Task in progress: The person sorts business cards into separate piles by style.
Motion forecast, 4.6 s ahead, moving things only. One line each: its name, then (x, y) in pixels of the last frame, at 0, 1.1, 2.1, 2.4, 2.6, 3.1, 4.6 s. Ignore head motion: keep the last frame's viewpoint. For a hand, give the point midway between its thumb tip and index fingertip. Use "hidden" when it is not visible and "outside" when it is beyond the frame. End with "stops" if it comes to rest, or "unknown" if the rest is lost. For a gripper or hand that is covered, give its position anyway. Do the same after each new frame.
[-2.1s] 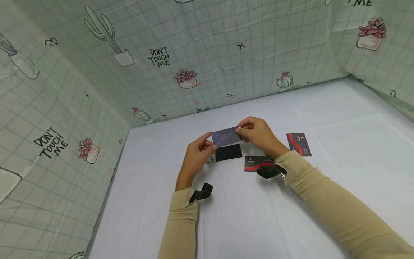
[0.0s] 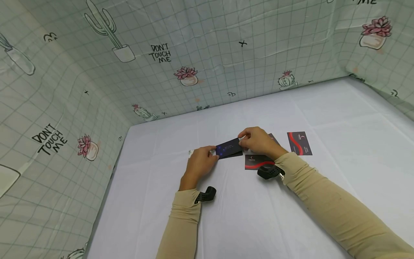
gray business card with red wave: (272, 137) (272, 137) (272, 137) (272, 137) (271, 139) (270, 146) (272, 147)
left hand: (219, 151) (219, 152) (219, 153) (219, 153) (220, 152) (233, 151) (262, 141)
right hand: (240, 141) (243, 141) (241, 141) (242, 142) (246, 141) (267, 139) (282, 151)

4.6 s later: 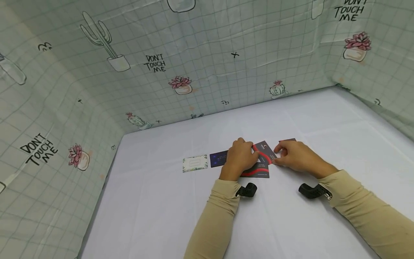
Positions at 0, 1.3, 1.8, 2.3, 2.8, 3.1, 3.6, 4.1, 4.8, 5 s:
gray business card with red wave: (265, 153) (264, 150) (263, 147) (260, 146) (259, 143) (256, 144) (251, 144) (252, 148) (252, 151) (254, 151)
left hand: (256, 148) (254, 143) (251, 143) (247, 143) (245, 143) (244, 144) (240, 146) (241, 150) (242, 155) (243, 156)
right hand: (274, 157) (275, 156) (275, 151) (272, 145) (266, 137) (265, 136) (263, 137) (265, 141) (264, 145) (265, 145)

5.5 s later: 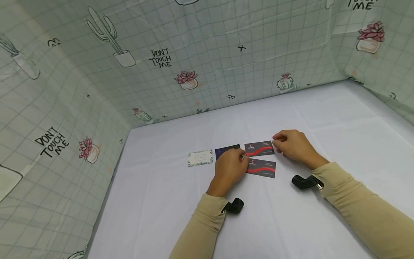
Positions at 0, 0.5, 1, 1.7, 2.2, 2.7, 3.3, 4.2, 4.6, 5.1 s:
gray business card with red wave: (261, 168) (261, 168) (260, 168) (261, 170) (261, 169) (260, 167) (259, 159) (259, 144) (258, 145) (259, 148)
left hand: (247, 155) (247, 161) (248, 165) (250, 165) (248, 164) (247, 162) (246, 155) (247, 145) (248, 147) (248, 151)
right hand: (273, 141) (274, 150) (274, 168) (274, 169) (272, 167) (272, 161) (271, 151) (270, 136) (270, 138) (271, 139)

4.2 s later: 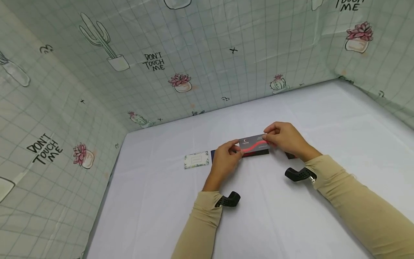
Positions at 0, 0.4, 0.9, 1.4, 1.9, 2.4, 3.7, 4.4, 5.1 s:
gray business card with red wave: (254, 144) (253, 145) (254, 148) (254, 148) (254, 148) (255, 149) (247, 150) stops
gray business card with red wave: (290, 155) (290, 155) hidden hidden hidden hidden (301, 145) (302, 145) (294, 144)
left hand: (242, 146) (242, 147) (243, 152) (244, 153) (243, 153) (243, 153) (282, 142) (284, 141) (277, 137)
right hand: (264, 136) (265, 138) (266, 139) (266, 140) (265, 139) (266, 138) (301, 148) (299, 150) (299, 152)

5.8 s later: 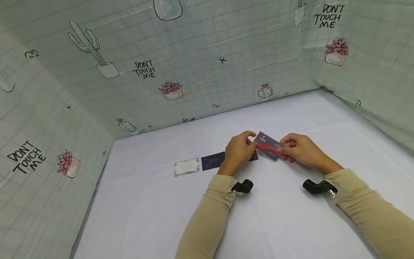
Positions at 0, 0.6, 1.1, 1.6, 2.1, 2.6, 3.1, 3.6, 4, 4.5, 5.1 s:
gray business card with red wave: (268, 146) (256, 146) (249, 147) (244, 152) stops
left hand: (257, 138) (245, 143) (237, 145) (232, 152) (230, 152) (230, 152) (231, 154) (231, 153) (234, 155) stops
right hand: (279, 147) (267, 143) (260, 143) (254, 145) (252, 146) (253, 146) (252, 147) (252, 146) stops

